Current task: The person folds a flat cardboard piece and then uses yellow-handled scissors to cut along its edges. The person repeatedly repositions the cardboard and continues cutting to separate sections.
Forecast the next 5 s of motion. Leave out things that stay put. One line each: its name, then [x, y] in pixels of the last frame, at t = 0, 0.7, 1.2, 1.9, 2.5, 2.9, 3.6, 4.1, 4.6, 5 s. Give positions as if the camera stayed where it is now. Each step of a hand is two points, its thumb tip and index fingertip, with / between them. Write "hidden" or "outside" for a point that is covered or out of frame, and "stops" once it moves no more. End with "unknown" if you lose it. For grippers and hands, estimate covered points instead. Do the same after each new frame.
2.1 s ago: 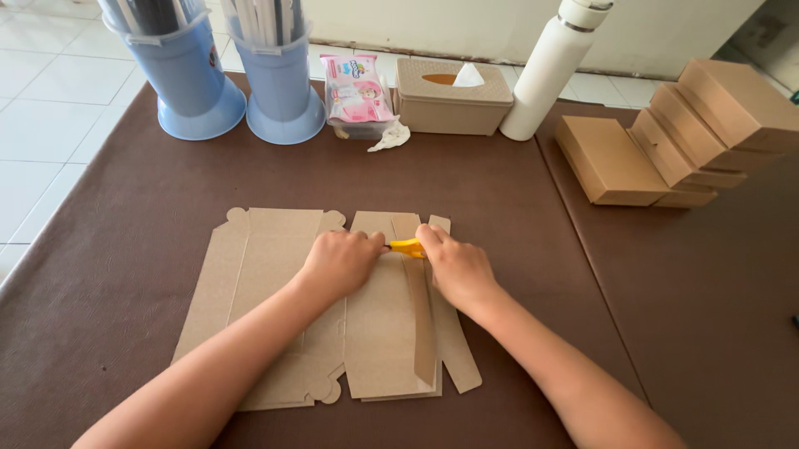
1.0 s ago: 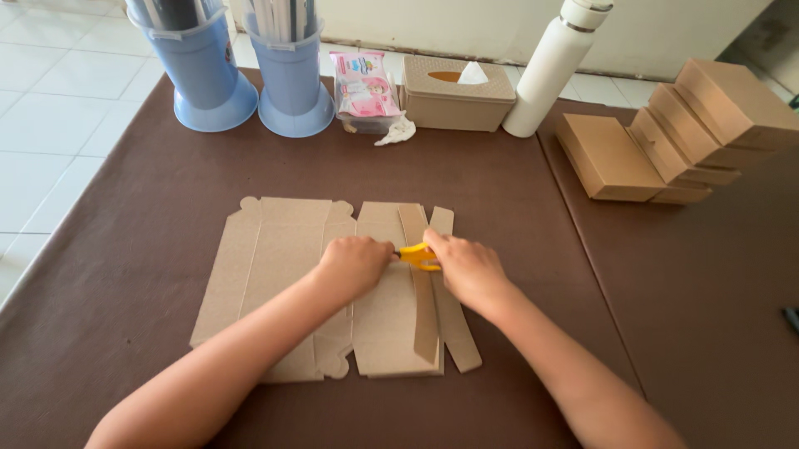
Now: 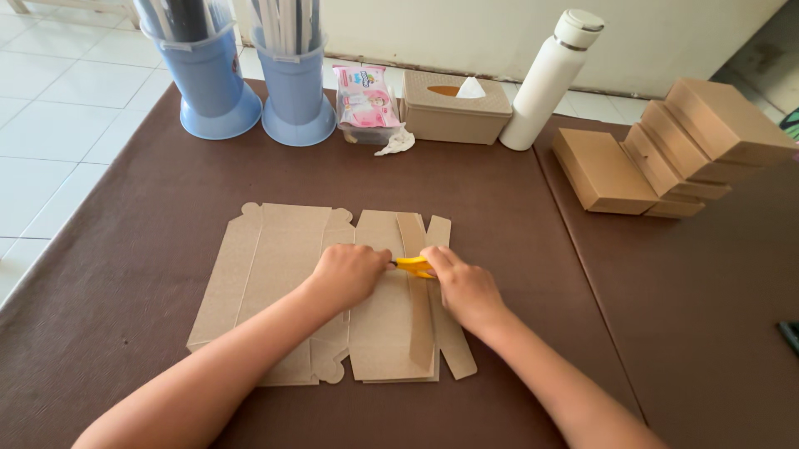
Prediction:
yellow-handled scissors: [406, 263] [406, 267] [404, 262] [402, 275] [404, 272] [405, 300] [404, 303] [405, 312] [406, 319] [406, 321]
left hand: [382, 269]/[379, 266] [383, 275]/[375, 272] [384, 271]/[376, 268] [380, 282]/[377, 279] [379, 280]/[378, 277] [381, 309]/[375, 304] [380, 315]/[372, 309] [368, 324]/[372, 316] [376, 328]/[372, 321] [367, 337]/[373, 327]
right hand: [448, 271]/[429, 254] [453, 277]/[431, 257] [449, 271]/[432, 255] [449, 282]/[431, 266] [446, 282]/[430, 265] [449, 308]/[434, 295] [449, 313]/[435, 299] [451, 324]/[435, 304] [450, 327]/[438, 315] [448, 331]/[437, 319]

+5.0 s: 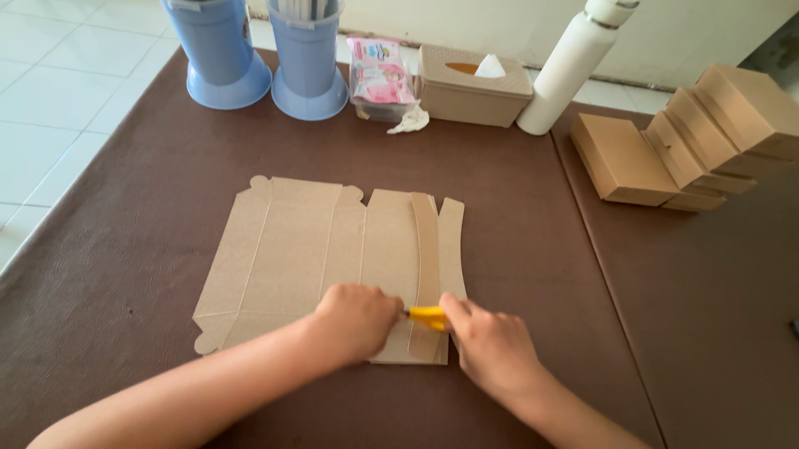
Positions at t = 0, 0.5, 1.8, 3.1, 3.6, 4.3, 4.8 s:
yellow-handled scissors: [419, 313] [420, 310] [409, 235] [345, 205] [327, 192] [399, 210] [407, 218]
flat brown cardboard box blank: [332, 268] [332, 268] [332, 268] [329, 294] [313, 289] [317, 288] [324, 283]
left hand: [379, 327]/[385, 317] [384, 323]/[384, 318] [412, 282]/[387, 285] [349, 228]/[336, 247] [327, 201]/[333, 232] [371, 220]/[378, 217] [378, 232]/[384, 219]
right hand: [463, 324]/[452, 312] [467, 323]/[455, 311] [474, 295]/[459, 283] [465, 273]/[477, 272] [334, 302]/[364, 252] [356, 326]/[377, 273] [425, 240]/[421, 215]

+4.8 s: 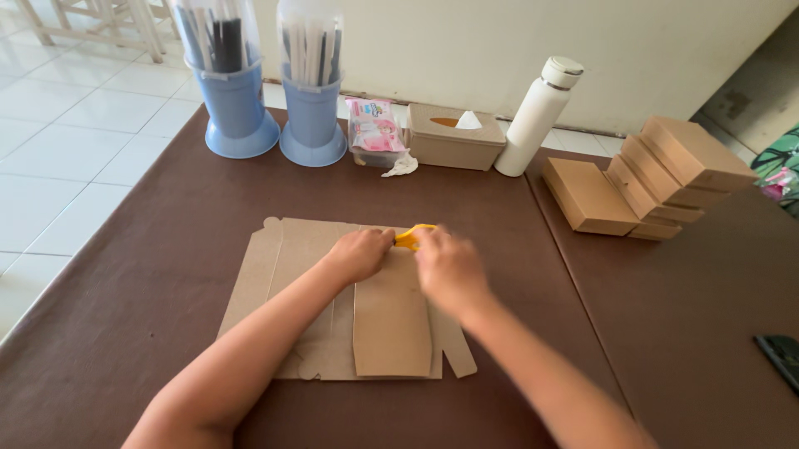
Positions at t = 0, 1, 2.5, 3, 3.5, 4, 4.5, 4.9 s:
left hand: [379, 252]/[385, 242] [390, 242]/[384, 235] [382, 244]/[383, 238] [391, 243]/[385, 238] [389, 243]/[382, 239] [390, 244]/[379, 241] [392, 249]/[381, 245] [398, 247]/[381, 242]
right hand: [421, 254]/[417, 233] [433, 241]/[429, 231] [432, 244]/[430, 234] [438, 243]/[430, 233] stops

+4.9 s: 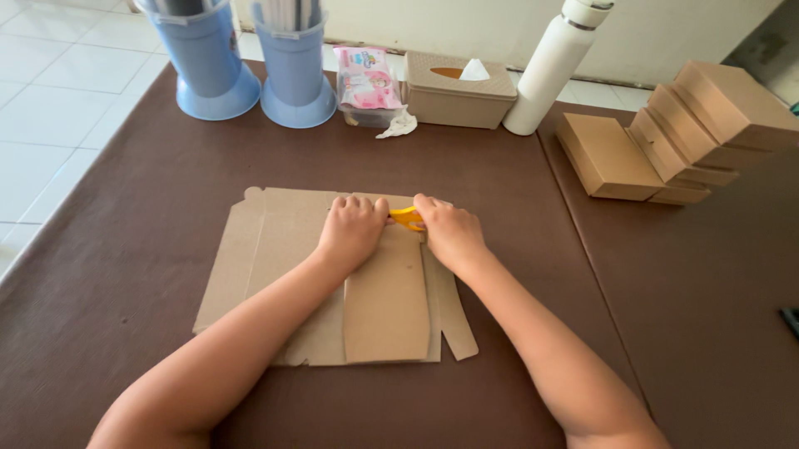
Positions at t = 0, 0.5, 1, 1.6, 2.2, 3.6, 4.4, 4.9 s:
yellow-handled scissors: [399, 215] [399, 231] [400, 232] [399, 240] [396, 231] [398, 236] stops
left hand: [388, 220]/[369, 215] [380, 237]/[368, 230] [371, 241]/[369, 234] [372, 247]/[371, 241] [378, 239]/[369, 237] [366, 244]/[369, 237] [366, 241]/[368, 235] [377, 246]/[369, 242]
right hand: [434, 221]/[425, 211] [436, 240]/[425, 227] stops

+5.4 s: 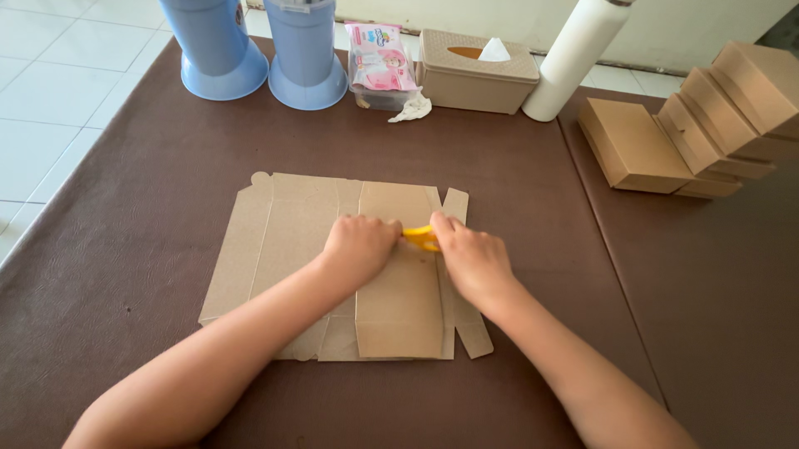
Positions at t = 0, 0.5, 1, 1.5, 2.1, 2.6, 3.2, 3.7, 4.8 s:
yellow-handled scissors: [413, 233] [414, 237] [416, 241] [415, 258] [416, 266] [413, 272] [409, 270] [408, 275] [412, 290]
left hand: [390, 241]/[385, 238] [394, 244]/[386, 242] [396, 247]/[386, 246] [397, 263]/[386, 262] [396, 273]/[387, 270] [395, 275]/[382, 270] [373, 278]/[379, 270] [381, 280]/[375, 276] [373, 299]/[378, 290]
right hand: [453, 243]/[445, 229] [452, 248]/[444, 236] [455, 248]/[445, 235] [454, 267]/[441, 249] [456, 277]/[443, 260] [453, 283]/[444, 266] [446, 279]/[440, 268] [448, 282]/[439, 269] [457, 299]/[448, 289]

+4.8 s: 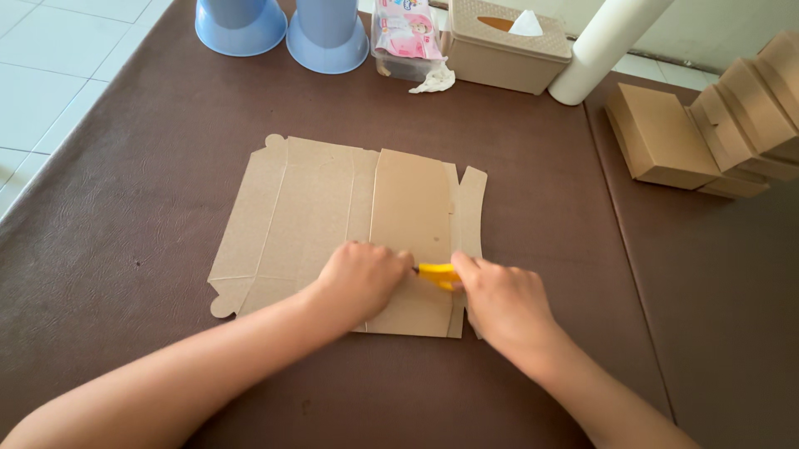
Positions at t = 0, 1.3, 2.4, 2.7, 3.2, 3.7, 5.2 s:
yellow-handled scissors: [428, 271] [428, 280] [428, 288] [427, 293] [426, 286] [426, 272] [428, 260]
left hand: [386, 276]/[392, 268] [390, 284]/[393, 279] [387, 292]/[391, 284] [380, 300]/[388, 290] [385, 291]/[390, 281] [385, 279]/[389, 271] [386, 269]/[390, 260]
right hand: [475, 284]/[467, 273] [475, 294]/[468, 286] [476, 300]/[467, 290] [476, 300]/[467, 292] [472, 294]/[466, 285] [471, 283]/[462, 271] [472, 267]/[464, 256]

